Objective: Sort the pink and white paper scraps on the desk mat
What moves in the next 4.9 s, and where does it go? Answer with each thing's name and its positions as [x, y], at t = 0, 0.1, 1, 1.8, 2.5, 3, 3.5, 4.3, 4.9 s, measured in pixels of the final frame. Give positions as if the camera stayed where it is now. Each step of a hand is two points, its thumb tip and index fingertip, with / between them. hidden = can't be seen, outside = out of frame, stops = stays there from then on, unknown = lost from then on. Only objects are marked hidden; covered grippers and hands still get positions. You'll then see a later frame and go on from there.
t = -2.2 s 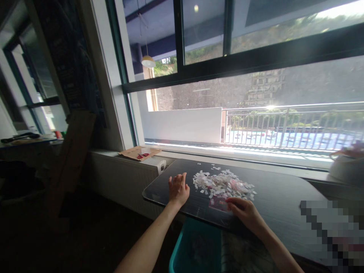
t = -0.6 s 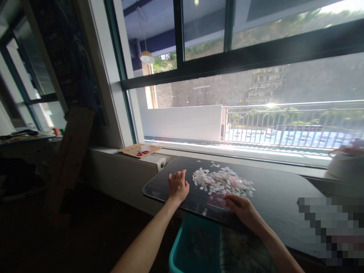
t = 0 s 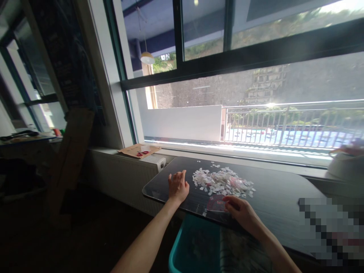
pink transparent protractor: [216, 205] [216, 206] [214, 211] [253, 195] [246, 194] [247, 198] [247, 195] [249, 200] [248, 212]
white paper scrap: hidden hidden hidden hidden hidden [238, 203] [241, 205] [242, 209] [241, 224]
right hand: [225, 204]/[222, 202] [225, 206]/[221, 203] [224, 208]/[219, 206] [261, 197]/[256, 193] [254, 198]/[250, 194] [259, 201]/[252, 196] [257, 199]/[252, 194] [261, 202]/[254, 195] [258, 207]/[250, 203]

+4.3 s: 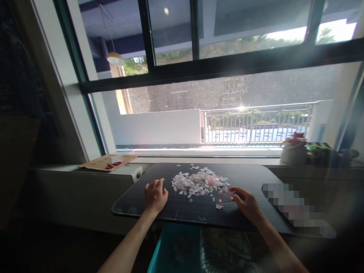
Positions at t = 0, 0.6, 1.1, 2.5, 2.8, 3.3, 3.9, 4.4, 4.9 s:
pink transparent protractor: [225, 196] [224, 208] [221, 210] [222, 193] [219, 195] [222, 193] [222, 201] stops
white paper scrap: [219, 206] [219, 221] [214, 223] hidden hidden hidden hidden hidden hidden
white paper scrap: hidden hidden hidden hidden hidden [213, 202] [215, 210] stops
right hand: [234, 196]/[229, 191] [232, 201]/[225, 199] [230, 205]/[224, 203] [230, 194]/[227, 191] [227, 195]/[225, 192] [229, 196]/[226, 195] [233, 199]/[228, 198] [234, 197]/[230, 197] [231, 198]/[228, 197]

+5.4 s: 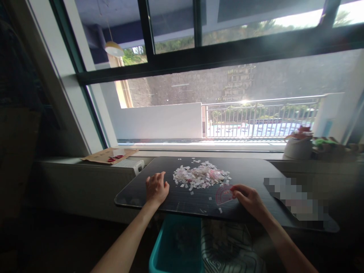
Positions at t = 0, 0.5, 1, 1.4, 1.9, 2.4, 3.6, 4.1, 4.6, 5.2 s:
pink transparent protractor: [225, 196] [227, 199] [228, 200] [227, 200] [228, 200] [213, 195] [214, 196] [209, 201] [206, 202] [202, 187]
white paper scrap: hidden hidden hidden hidden hidden hidden [203, 203] [199, 204] [196, 213] hidden
right hand: [235, 193]/[230, 193] [236, 193]/[232, 193] [237, 193]/[233, 194] [235, 193]/[231, 195] [236, 192]/[232, 194] [223, 194]/[220, 194] [224, 196]/[222, 194] [220, 199]/[216, 197] [215, 203]/[213, 202] [207, 191]/[205, 188]

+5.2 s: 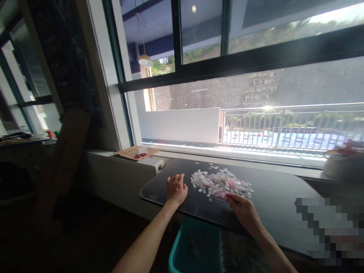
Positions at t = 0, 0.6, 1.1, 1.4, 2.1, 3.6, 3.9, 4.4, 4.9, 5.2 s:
pink transparent protractor: [221, 194] [217, 195] [215, 199] [213, 203] [213, 201] [233, 190] [232, 192] [233, 194] [236, 197] [237, 196]
white paper scrap: [210, 199] [207, 200] [205, 206] [204, 210] [205, 210] hidden hidden hidden hidden hidden
white paper scrap: hidden hidden hidden hidden hidden hidden [223, 198] [225, 200] [228, 204] [229, 202]
right hand: [227, 198]/[224, 195] [224, 198]/[222, 196] [223, 201]/[220, 199] [222, 203]/[219, 203] [221, 203]/[218, 203] [240, 197]/[236, 195] [240, 197]/[236, 195] [244, 199]/[239, 196] [246, 198]/[241, 195] [247, 198]/[242, 195]

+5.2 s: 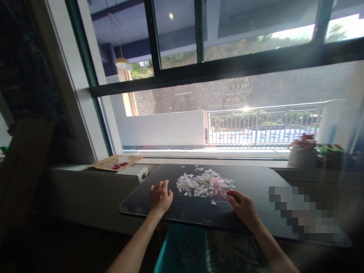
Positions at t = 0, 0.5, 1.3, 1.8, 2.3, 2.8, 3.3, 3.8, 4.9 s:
pink transparent protractor: [221, 195] [223, 198] [217, 199] [226, 203] [230, 211] [219, 198] [211, 211] [212, 212] [235, 186]
white paper scrap: [214, 202] [216, 207] [215, 207] [226, 224] [227, 228] hidden hidden hidden hidden
right hand: [230, 196]/[226, 193] [232, 196]/[228, 195] [227, 199]/[222, 198] [235, 197]/[231, 198] [236, 198]/[233, 204] [228, 198]/[224, 198] [220, 206]/[218, 208] [221, 207]/[218, 210] [243, 190]/[239, 189]

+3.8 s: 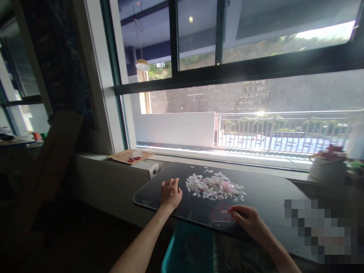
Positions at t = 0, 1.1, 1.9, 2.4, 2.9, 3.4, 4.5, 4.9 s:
pink transparent protractor: [221, 215] [246, 193] [241, 196] [242, 201] [242, 199] [235, 204] [241, 205] [244, 208]
white paper scrap: hidden hidden hidden hidden hidden hidden [232, 211] [237, 220]
right hand: [230, 212]/[227, 215] [255, 198]/[251, 196] [251, 200]/[245, 196] [255, 201]/[248, 198] [254, 201]/[248, 196] [248, 205]/[242, 202] [250, 205]/[245, 203] [255, 204]/[249, 203]

